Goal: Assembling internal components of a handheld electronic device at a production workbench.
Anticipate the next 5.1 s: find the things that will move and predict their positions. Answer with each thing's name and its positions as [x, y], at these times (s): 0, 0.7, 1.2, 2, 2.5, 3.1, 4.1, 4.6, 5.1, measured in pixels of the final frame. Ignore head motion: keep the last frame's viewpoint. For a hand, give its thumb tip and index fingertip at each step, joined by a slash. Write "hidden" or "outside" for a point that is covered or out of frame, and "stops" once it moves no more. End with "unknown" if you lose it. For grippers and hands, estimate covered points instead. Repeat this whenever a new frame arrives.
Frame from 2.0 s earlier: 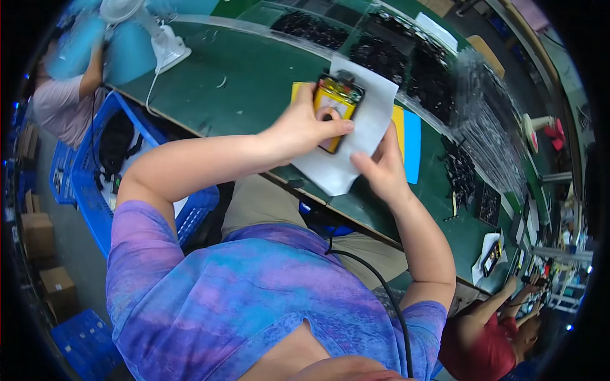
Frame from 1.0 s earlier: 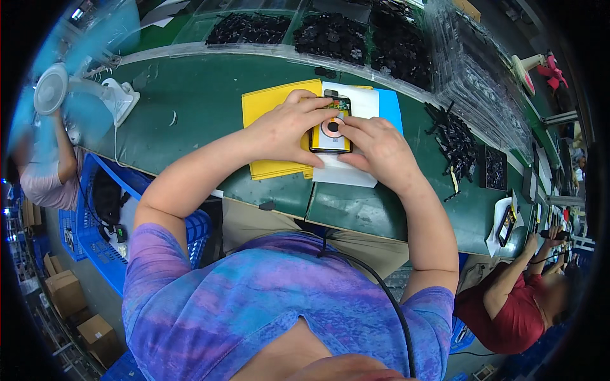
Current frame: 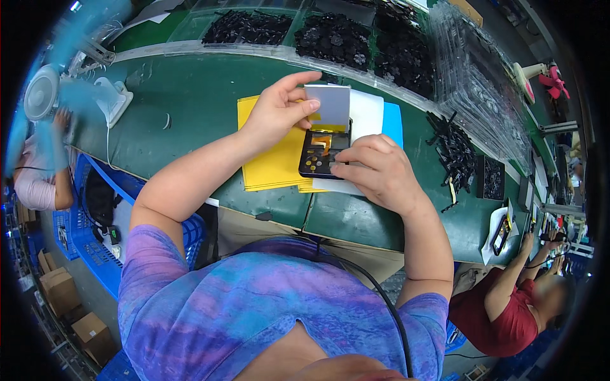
black handheld console housing with battery: [325, 150] [327, 158] [332, 158] [337, 152] [337, 152] [336, 149] [338, 149] stops
black rubber button pad: hidden hidden hidden [373, 133] [330, 162] hidden hidden hidden hidden
left hand: [317, 103]/[318, 78] [319, 125]/[332, 100] [316, 185]/[338, 127] [322, 182]/[341, 118] [326, 178]/[347, 118] [324, 174]/[345, 117] [326, 173]/[347, 113] stops
right hand: [351, 178]/[338, 169] [336, 81]/[338, 76] [383, 112]/[382, 102] [383, 148]/[375, 139] [339, 161]/[341, 157] [340, 182]/[335, 163] [341, 179]/[329, 154] [344, 178]/[332, 156] [343, 177]/[329, 159]

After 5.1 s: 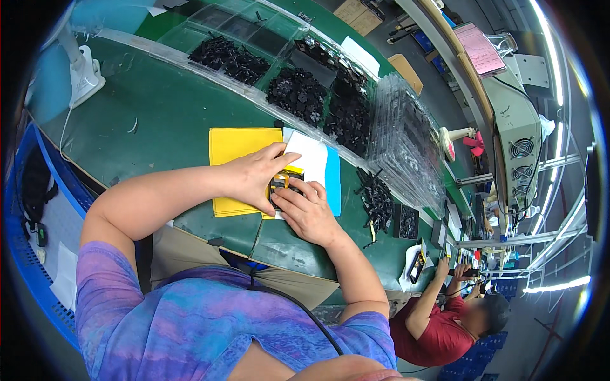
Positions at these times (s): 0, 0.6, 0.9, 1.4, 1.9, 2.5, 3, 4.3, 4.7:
black rubber button strip: hidden hidden hidden [386, 205] [350, 176] [310, 170] [306, 172] [295, 189] [291, 187]
left hand: [270, 213]/[296, 157] [270, 214]/[292, 158] [275, 217]/[293, 195] [274, 217]/[282, 203] [273, 216]/[280, 195] [290, 194]/[281, 181] [287, 186]/[279, 182] [279, 207]/[296, 188] [283, 198]/[282, 183]
right hand: [283, 215]/[274, 198] [359, 184]/[362, 180] [373, 207]/[380, 202] [384, 205]/[389, 202] [340, 175]/[344, 181] [301, 168]/[308, 173] [297, 174]/[300, 171] [311, 198]/[311, 192] [307, 198]/[307, 193]

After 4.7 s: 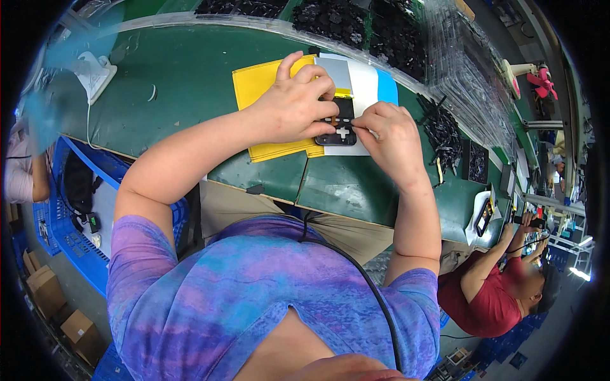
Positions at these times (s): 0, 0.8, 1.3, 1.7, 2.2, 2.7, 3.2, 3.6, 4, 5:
black rubber button pad: hidden hidden hidden hidden hidden hidden hidden hidden [358, 97] [339, 130]
left hand: [331, 133]/[328, 116] [323, 115]/[325, 110] [312, 133]/[313, 113] [315, 148]/[324, 118] [316, 147]/[319, 124] [317, 142]/[315, 122] [311, 141]/[315, 119] [310, 145]/[317, 121] [315, 143]/[310, 125] [310, 145]/[315, 121]
right hand: [359, 131]/[359, 125] [343, 124]/[343, 120] [339, 129]/[336, 123] [343, 131]/[338, 124] [334, 144]/[337, 124] [337, 142]/[335, 117] [329, 142]/[330, 117] [380, 52]/[389, 53] [362, 102]/[360, 94] [344, 149]/[341, 133]

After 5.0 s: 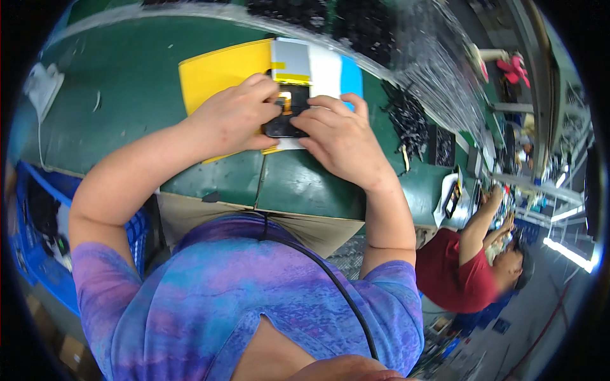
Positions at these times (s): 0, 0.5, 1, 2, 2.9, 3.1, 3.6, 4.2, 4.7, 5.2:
black handheld console housing with battery: [288, 110] [280, 111] [277, 111] [284, 114] [284, 114] [284, 114] [284, 114] [284, 114] [281, 107] [273, 117]
white protective sleeve: [318, 91] [318, 91] [318, 91] [318, 91] [318, 91] [318, 91] [318, 91] [318, 91] [318, 91] [300, 146]
yellow cloth: [229, 88] [229, 88] [229, 88] [229, 88] [229, 88] [229, 88] [229, 88] [229, 88] [229, 88] [270, 77]
blue sheet: [351, 82] [351, 82] [351, 82] [351, 82] [351, 82] [351, 82] [351, 82] [351, 82] [351, 82] [333, 183]
black and white circuit board with wires: hidden hidden hidden [395, 18] [311, 87] [312, 92] [300, 108] [269, 76] [244, 53] [250, 68]
left hand: [267, 142]/[271, 116] [261, 144]/[268, 116] [263, 153]/[267, 112] [280, 111]/[286, 96] [291, 90]/[307, 83] [295, 112]/[312, 89] [288, 103]/[301, 81] [287, 82]/[276, 59] [258, 45]/[249, 35] [260, 64]/[258, 54]
right hand: [303, 144]/[300, 127] [403, 79]/[406, 70] [455, 40]/[455, 41] [428, 35]/[420, 19] [298, 102]/[311, 101] [304, 104]/[312, 110] [311, 104]/[310, 91] [290, 103]/[298, 97] [306, 139]/[302, 125] [285, 127]/[283, 111]

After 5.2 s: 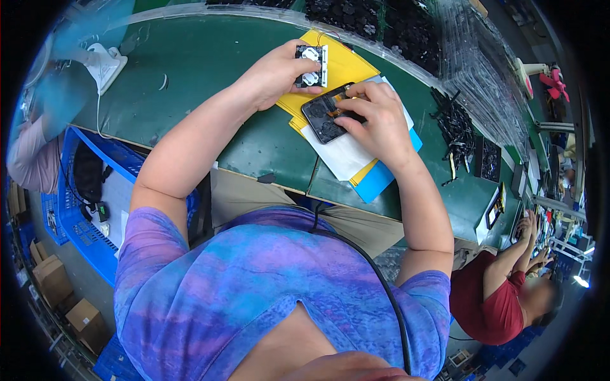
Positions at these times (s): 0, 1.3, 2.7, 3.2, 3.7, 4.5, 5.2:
black handheld console housing with battery: [331, 113] [349, 124] stops
blue sheet: [383, 175] [396, 165] stops
black and white circuit board with wires: [311, 67] [322, 81] [325, 88] [325, 88] [325, 88] [327, 85] [349, 118]
left hand: [320, 63]/[318, 55] [322, 83]/[319, 78] [325, 90]/[324, 89] [327, 89]/[328, 88] [327, 89]/[328, 88] [333, 93]/[328, 90] [333, 118]/[347, 111]
right hand: [342, 123]/[340, 108] [340, 90]/[343, 88] [341, 94]/[342, 93] [340, 93]/[344, 91] [340, 95]/[342, 91] [339, 98]/[344, 92] [341, 132]/[359, 117]

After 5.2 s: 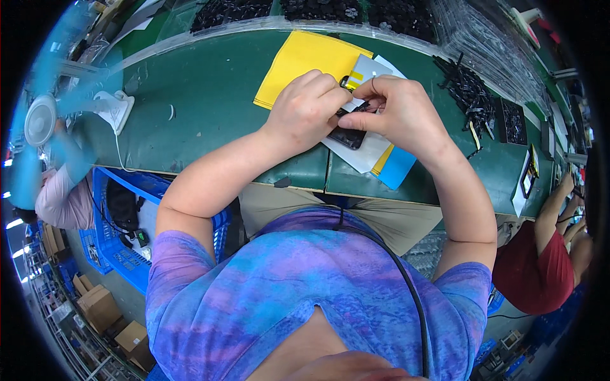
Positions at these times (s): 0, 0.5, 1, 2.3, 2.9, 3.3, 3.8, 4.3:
black handheld console housing with battery: [350, 124] [343, 119] [353, 120] [361, 118] stops
white protective sleeve: [372, 124] [378, 113] [381, 108] [385, 110] stops
yellow cloth: [305, 70] [309, 73] [305, 79] [307, 84] stops
blue sheet: [400, 164] [405, 151] [418, 125] [422, 110] stops
black and white circuit board with wires: [351, 108] [352, 117] [358, 124] [362, 126] stops
left hand: [337, 110]/[346, 101] [316, 136]/[347, 92] [330, 143]/[351, 103] [339, 150]/[353, 135] [342, 149]/[352, 140] stops
right hand: [344, 123]/[362, 104] [370, 141]/[367, 120] [377, 148]/[370, 131] [378, 117]/[378, 109] [374, 153]/[373, 138] [377, 146]/[377, 142] [375, 154]/[372, 146] [379, 147]/[377, 144]

